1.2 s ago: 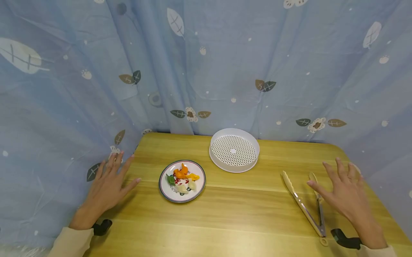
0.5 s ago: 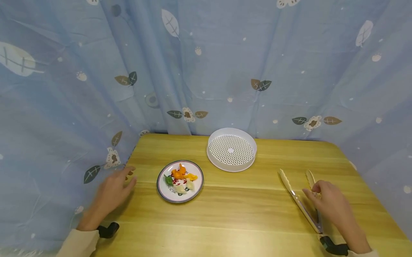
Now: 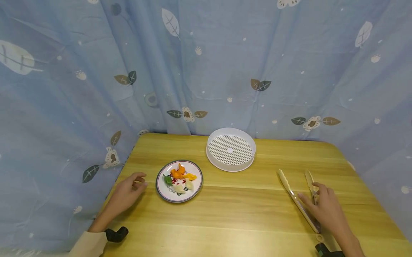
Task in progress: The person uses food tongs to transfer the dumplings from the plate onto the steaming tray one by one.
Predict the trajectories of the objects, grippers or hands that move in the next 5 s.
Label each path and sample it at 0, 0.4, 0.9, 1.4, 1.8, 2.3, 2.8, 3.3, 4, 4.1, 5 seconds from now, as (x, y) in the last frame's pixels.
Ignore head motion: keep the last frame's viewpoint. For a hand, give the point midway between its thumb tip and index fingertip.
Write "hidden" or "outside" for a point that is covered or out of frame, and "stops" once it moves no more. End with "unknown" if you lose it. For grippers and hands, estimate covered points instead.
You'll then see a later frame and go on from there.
metal tongs with cream tips: (301, 198) (304, 198) (305, 198) (307, 194) (303, 185) (292, 178) (277, 177) (263, 177) (246, 181) (242, 182) (220, 188)
left hand: (144, 178) (152, 181) (160, 183) stops
right hand: (305, 190) (305, 205) (303, 209) (309, 196) (303, 188) (292, 184) (277, 183) (265, 186) (247, 189) (244, 189) (224, 193)

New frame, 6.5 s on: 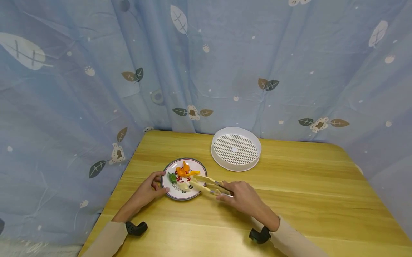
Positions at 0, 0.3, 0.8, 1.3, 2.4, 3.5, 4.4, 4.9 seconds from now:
metal tongs with cream tips: (216, 188) (217, 187) (218, 184) (222, 180) (242, 158) (253, 151) (253, 147) (247, 149)
white dumpling: (195, 181) (196, 180) (198, 176) (201, 170) (223, 145) (239, 142) hidden hidden
right hand: (219, 196) (220, 194) (220, 190) (223, 185) (243, 161) (253, 153) (254, 149) (246, 152)

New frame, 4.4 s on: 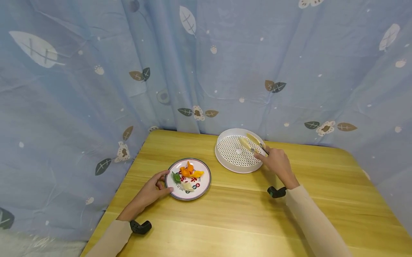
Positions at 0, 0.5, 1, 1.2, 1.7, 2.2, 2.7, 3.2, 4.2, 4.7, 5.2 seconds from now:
metal tongs with cream tips: (257, 148) (251, 151) (243, 159) (238, 161) (230, 167) (225, 176) (221, 182) (219, 181) (222, 182) (227, 176) (232, 169)
yellow dumpling: (198, 173) (198, 173) (198, 173) (198, 173) (198, 173) (198, 173) (198, 173) (198, 173) (195, 174) (198, 166) (204, 158)
right hand: (258, 151) (251, 154) (242, 161) (239, 165) (232, 176) (231, 186) (226, 190) (222, 188) (224, 185) (228, 181) (234, 173)

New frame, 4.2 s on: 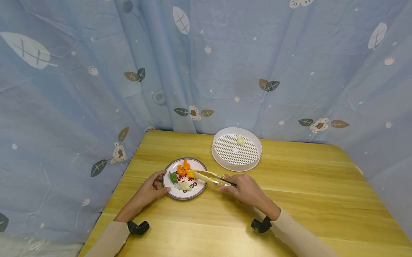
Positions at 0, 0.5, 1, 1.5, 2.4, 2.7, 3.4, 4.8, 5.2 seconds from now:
metal tongs with cream tips: (218, 181) (223, 175) (228, 167) (237, 159) (247, 152) (249, 151) (248, 152) (216, 187) (213, 190)
yellow dumpling: (191, 173) (195, 165) (201, 157) (213, 147) (228, 141) (229, 140) (231, 143) stops
right hand: (220, 183) (224, 179) (230, 172) (239, 163) (249, 155) (249, 154) (250, 154) (219, 194) (215, 197)

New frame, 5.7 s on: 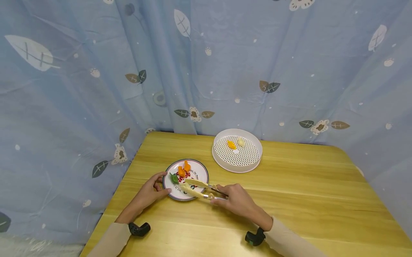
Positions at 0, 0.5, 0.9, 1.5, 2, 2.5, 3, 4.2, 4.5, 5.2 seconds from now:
metal tongs with cream tips: (209, 192) (209, 192) (212, 189) (221, 182) (231, 172) (244, 166) (248, 162) (246, 157) (245, 157) (227, 166)
white dumpling: (184, 186) (185, 185) (189, 180) (199, 172) (210, 160) (225, 152) (230, 150) stops
right hand: (210, 194) (211, 196) (214, 194) (223, 188) (234, 177) (245, 169) (249, 164) (247, 160) (246, 160) (228, 172)

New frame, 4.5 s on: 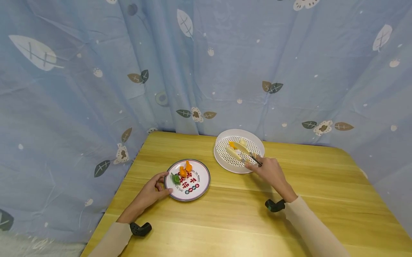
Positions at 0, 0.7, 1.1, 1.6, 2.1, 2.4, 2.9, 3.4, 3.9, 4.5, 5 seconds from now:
metal tongs with cream tips: (247, 158) (229, 167) (218, 174) (211, 177) (207, 178) (207, 178) (208, 178) (215, 175) (220, 172) (226, 170) (243, 166)
orange dumpling: (189, 166) (189, 166) (189, 166) (189, 166) (189, 166) (189, 167) (190, 169) (195, 165) (199, 160) (205, 157) (224, 151)
right hand: (248, 161) (230, 173) (223, 184) (215, 185) (210, 182) (209, 183) (211, 184) (216, 181) (220, 180) (227, 178) (243, 169)

